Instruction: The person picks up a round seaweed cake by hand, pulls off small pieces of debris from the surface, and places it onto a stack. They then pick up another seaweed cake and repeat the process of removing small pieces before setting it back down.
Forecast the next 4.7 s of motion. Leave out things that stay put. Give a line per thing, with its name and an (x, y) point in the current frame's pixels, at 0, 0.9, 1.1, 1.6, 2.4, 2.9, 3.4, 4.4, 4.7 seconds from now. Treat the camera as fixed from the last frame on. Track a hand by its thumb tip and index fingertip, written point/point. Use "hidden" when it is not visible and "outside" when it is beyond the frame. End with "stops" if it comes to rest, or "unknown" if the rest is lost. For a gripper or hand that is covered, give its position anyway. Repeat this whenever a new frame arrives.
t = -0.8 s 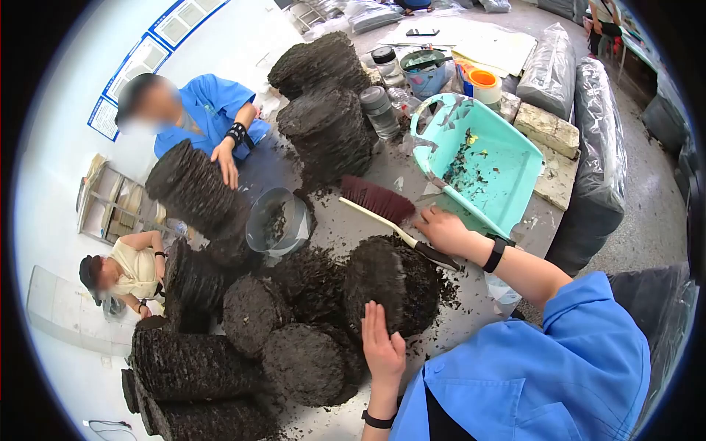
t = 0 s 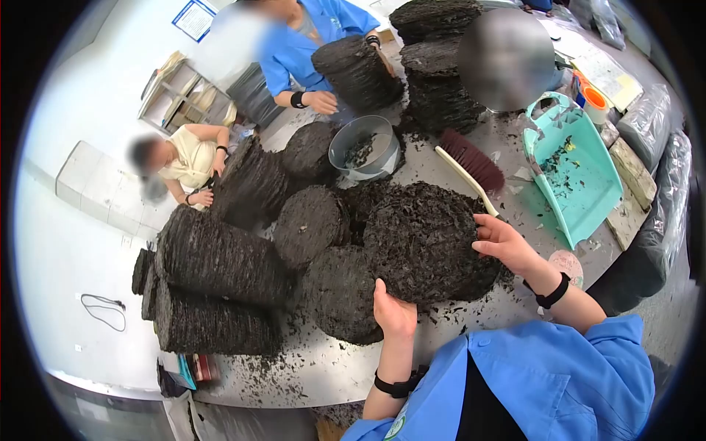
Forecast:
round dark seaweed cake: (424, 243) (406, 256) (412, 257) (405, 253) (347, 295) stops
round dark seaweed cake: (467, 253) (467, 253) (467, 253) (467, 253) (467, 253) (460, 247) (454, 246) (446, 252) (442, 250)
left hand: (378, 279)/(386, 258) (422, 303)/(414, 277) (427, 304)/(418, 277) (419, 300)/(413, 272) (325, 331)/(292, 323) (468, 302)/(460, 266) (443, 289)/(428, 266) (420, 270)/(420, 255) (418, 271)/(417, 256)
right hand: (475, 243)/(469, 218) (451, 267)/(450, 263) (455, 268)/(455, 264) (463, 247)/(463, 244) (503, 247)/(500, 235) (505, 251)/(504, 226) (492, 236)/(489, 221) (455, 254)/(452, 250) (451, 261)/(448, 258)

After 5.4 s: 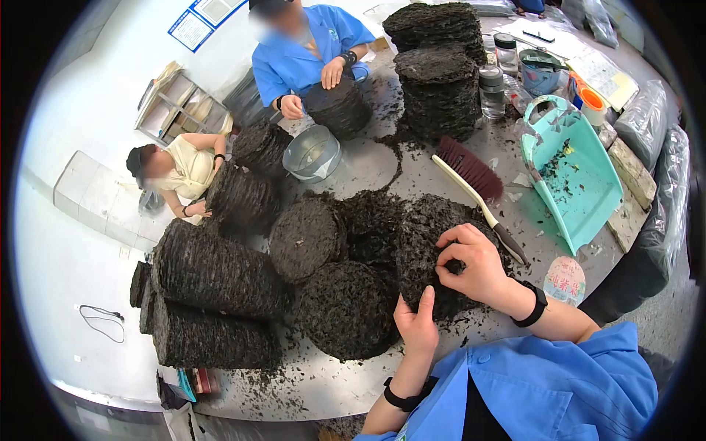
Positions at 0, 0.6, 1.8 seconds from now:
left hand: (427, 289)/(420, 274) (401, 280)/(398, 265) (412, 285)/(401, 262)
right hand: (443, 269)/(445, 263) (568, 198)/(565, 191) (445, 263)/(439, 248)

